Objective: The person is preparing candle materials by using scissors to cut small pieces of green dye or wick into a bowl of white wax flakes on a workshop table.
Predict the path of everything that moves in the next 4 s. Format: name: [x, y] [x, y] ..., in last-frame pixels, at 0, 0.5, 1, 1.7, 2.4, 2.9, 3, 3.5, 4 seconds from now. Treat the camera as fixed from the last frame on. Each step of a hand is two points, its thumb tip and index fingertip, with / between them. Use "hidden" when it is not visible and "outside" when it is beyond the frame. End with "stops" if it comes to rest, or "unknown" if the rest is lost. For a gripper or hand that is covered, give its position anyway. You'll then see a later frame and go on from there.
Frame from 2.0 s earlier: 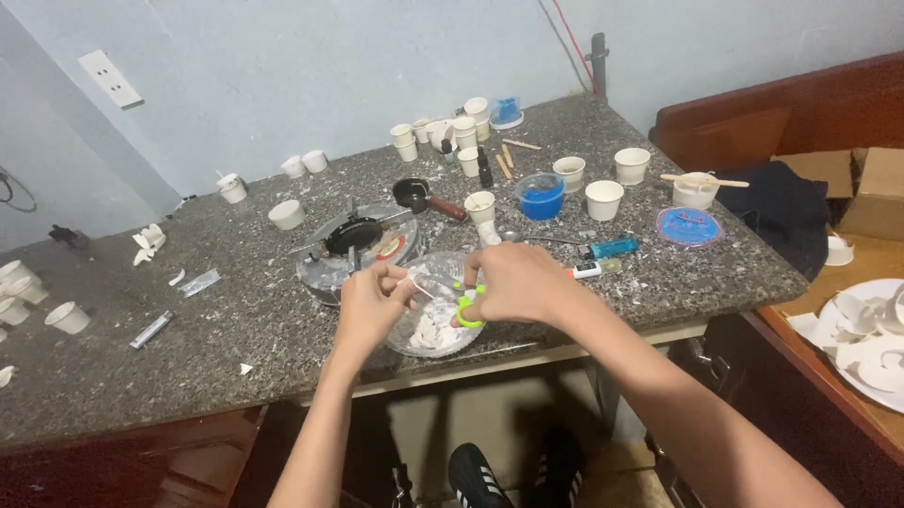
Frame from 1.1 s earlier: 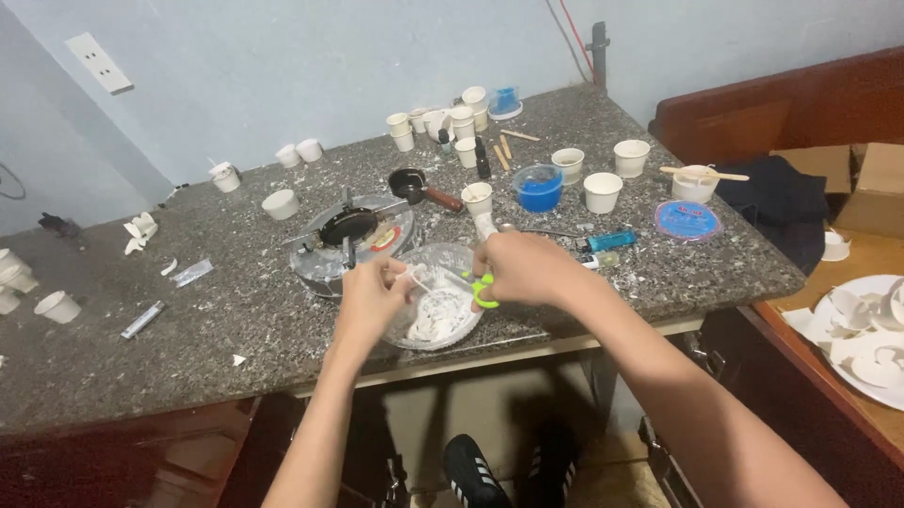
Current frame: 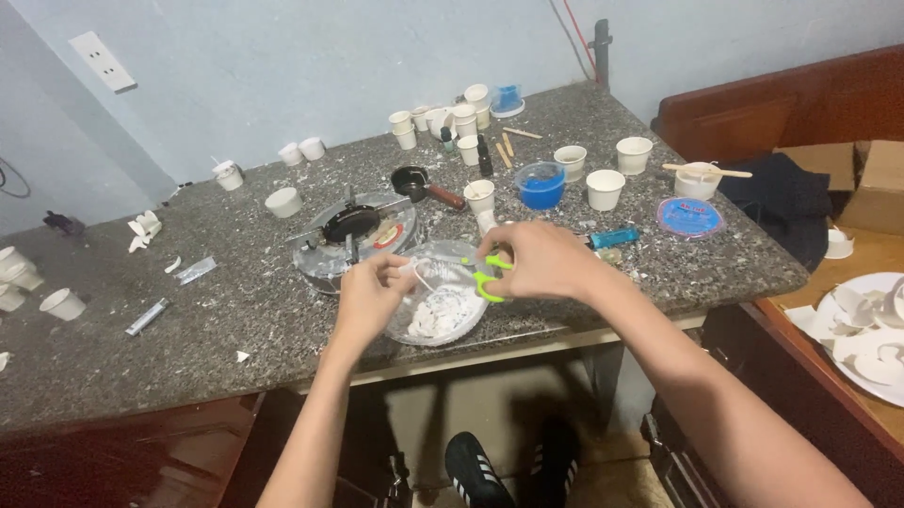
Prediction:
green-handled scissors: [477, 271] [468, 272] [467, 273] [446, 281] [449, 292] [456, 289] [456, 284] [454, 291] [453, 283]
white candle wick with wax on it: [420, 277] [415, 266] [409, 261] [405, 259] [421, 276] [412, 281] [412, 281] [418, 278] [407, 272]
left hand: [422, 283]/[416, 267] [420, 256]/[420, 253] [415, 260]/[415, 257] [413, 259]/[409, 257] [415, 284]/[404, 271] [406, 287]/[395, 273] [407, 286]/[396, 271] [419, 283]/[406, 271] [412, 274]/[414, 267]
right hand: [490, 286]/[481, 262] [481, 282]/[466, 265] [479, 283]/[467, 261] [449, 291]/[448, 276] [449, 306]/[468, 298] [461, 296]/[451, 298] [457, 301]/[446, 303] [456, 302]/[459, 293] [455, 292]/[453, 291]

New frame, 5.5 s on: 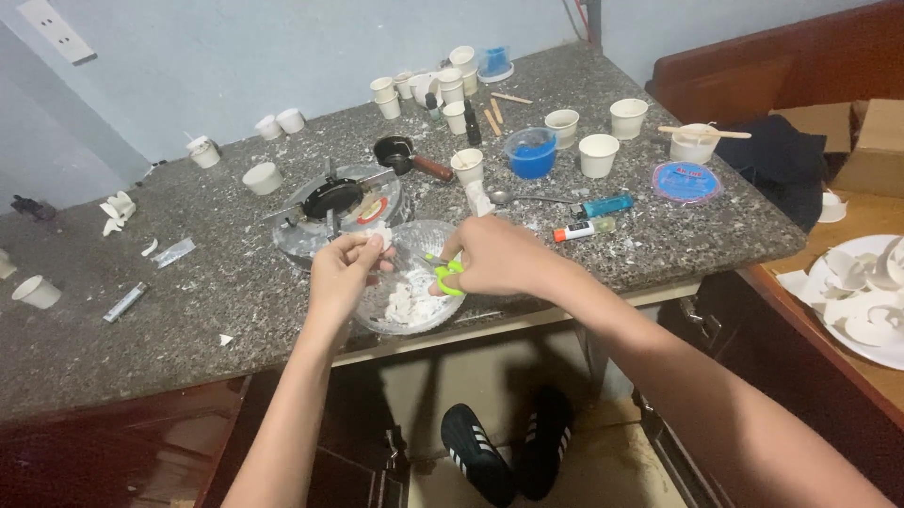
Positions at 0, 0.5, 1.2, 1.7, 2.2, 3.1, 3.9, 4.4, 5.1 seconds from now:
left hand: [381, 237]/[381, 239] [380, 241]/[393, 249] [381, 244]/[392, 250] [381, 246]/[386, 251] [386, 242]/[383, 242] [381, 234]/[386, 239] [376, 226]/[391, 239] [385, 239]/[387, 256] [371, 221]/[370, 230]
right hand: [452, 275]/[446, 256] [446, 278]/[442, 261] [450, 284]/[447, 264] [458, 284]/[464, 266] [462, 269]/[460, 252] [444, 275]/[431, 264] [432, 276]/[424, 263] [457, 285]/[451, 271] [446, 270]/[439, 259]

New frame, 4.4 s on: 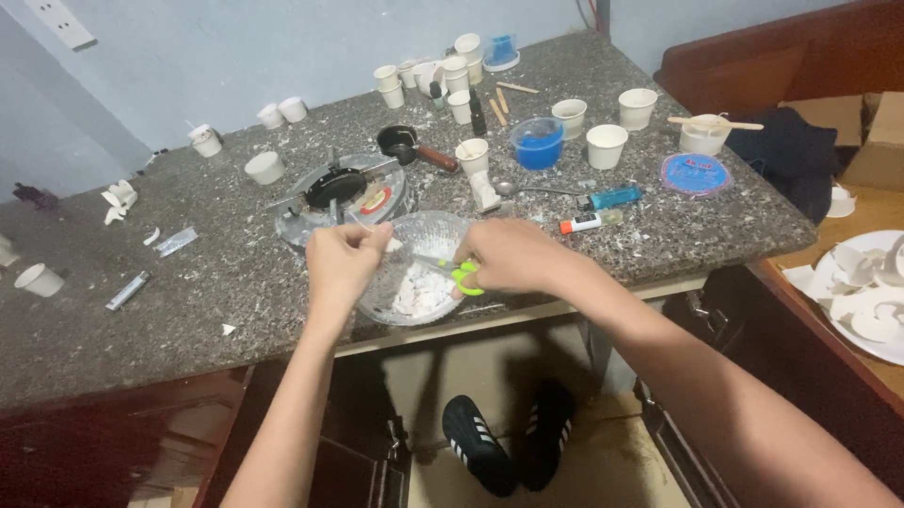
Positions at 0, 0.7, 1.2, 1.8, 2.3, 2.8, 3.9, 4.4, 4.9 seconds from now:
green-handled scissors: [453, 271] [445, 259] [435, 251] [435, 268] [460, 262] [458, 259] [453, 247] stops
white candle wick with wax on it: [381, 238] [383, 222] [383, 210] [394, 234] hidden hidden [265, 299] stops
small white wax chunk: hidden hidden hidden hidden hidden hidden [413, 270] [399, 250] [394, 235]
left hand: [389, 229]/[390, 246] [375, 210]/[374, 220] [377, 210]/[382, 220] [396, 237]/[391, 239] [279, 281]/[272, 275] [356, 263]/[361, 247] [415, 271]/[415, 261] [408, 251]/[405, 242] [399, 245]/[401, 237]
right hand: [462, 276]/[456, 262] [450, 261]/[444, 250] [426, 271]/[427, 267] [439, 280]/[456, 274] [475, 277]/[484, 260] [486, 256]/[476, 248] [497, 239]/[481, 245] [465, 267]/[452, 253] [460, 259]/[451, 238]

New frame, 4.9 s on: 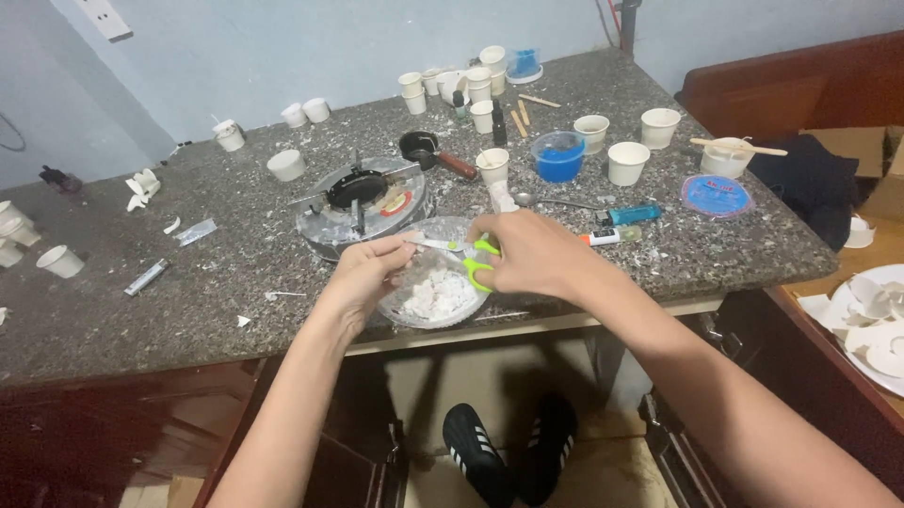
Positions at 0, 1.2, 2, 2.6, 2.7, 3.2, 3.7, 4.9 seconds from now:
green-handled scissors: [468, 255] [478, 257] [467, 265] [473, 258] [474, 259] [460, 272] [453, 277] [477, 270]
small white wax chunk: [414, 238] [416, 255] [416, 244] [414, 247] [415, 248] [416, 249] [409, 250] [391, 247]
left hand: [419, 248]/[421, 241] [413, 256]/[416, 245] [412, 250]/[417, 242] [409, 244]/[421, 238] [410, 244]/[423, 237] [406, 255]/[429, 237] [400, 257]/[429, 239] [396, 259]/[392, 240]
right hand: [480, 265]/[472, 245] [495, 262]/[493, 244] [483, 275]/[482, 263] [490, 273]/[479, 271] [487, 272]/[473, 261] [471, 289]/[461, 259] [465, 289]/[462, 270] [494, 281]/[476, 260]

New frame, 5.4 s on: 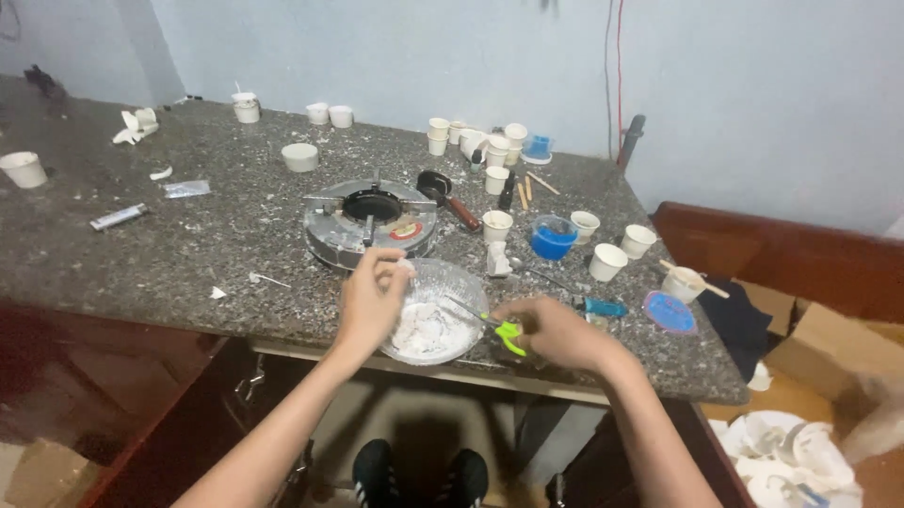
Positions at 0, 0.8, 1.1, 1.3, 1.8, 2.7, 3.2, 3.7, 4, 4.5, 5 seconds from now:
green-handled scissors: [494, 325] [518, 297] [508, 299] [495, 303] [483, 299] [498, 300] [499, 309] [498, 303] [508, 278] [732, 204] [705, 203]
small white wax chunk: [405, 267] [477, 254] [473, 254] [468, 251] [462, 247] [482, 249] [481, 258] [480, 252] [466, 213] hidden hidden
left hand: [405, 278]/[406, 259] [478, 247]/[486, 258] [470, 247]/[483, 262] [460, 239]/[480, 251] [452, 239]/[473, 246] [492, 254]/[496, 253] [491, 267]/[492, 265] [489, 255]/[490, 249] [470, 219]/[466, 208] [280, 131]/[279, 122] [296, 134]/[292, 124]
right hand: [522, 340]/[498, 323] [525, 318]/[511, 292] [512, 324]/[506, 293] [486, 331]/[497, 300] [477, 322]/[487, 292] [498, 324]/[504, 295] [498, 331]/[504, 302] [496, 325]/[502, 294] [508, 295]/[513, 267] [702, 204]/[718, 191] [680, 207]/[695, 192]

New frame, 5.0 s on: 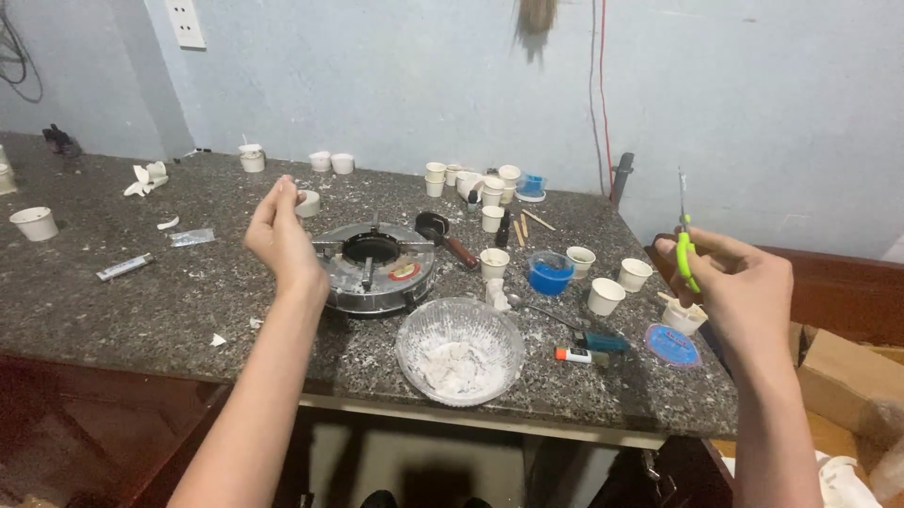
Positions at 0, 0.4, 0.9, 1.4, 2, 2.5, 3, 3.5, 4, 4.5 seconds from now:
green-handled scissors: [684, 240] [644, 252] [525, 333] [489, 345] [470, 348] [452, 322] [451, 340] [451, 337] [455, 338] [458, 333]
small white wax chunk: hidden hidden hidden [463, 310] [449, 298] [449, 278] [435, 295] hidden hidden hidden
left hand: [292, 186]/[288, 176] [334, 202]/[338, 202] [477, 303]/[474, 290] [468, 316]/[467, 306] [444, 303]/[455, 290] [438, 274]/[453, 270] [446, 299]/[433, 297] [445, 298]/[437, 302] [445, 299]/[439, 305] [444, 298]/[434, 295]
right hand: [660, 244]/[674, 229] [629, 256]/[635, 242] [520, 337]/[525, 325] [483, 356]/[488, 334] [467, 365]/[469, 335] [445, 342]/[461, 318] [446, 358]/[460, 332] [452, 354]/[459, 328] [456, 351]/[462, 329] [460, 348]/[465, 327]

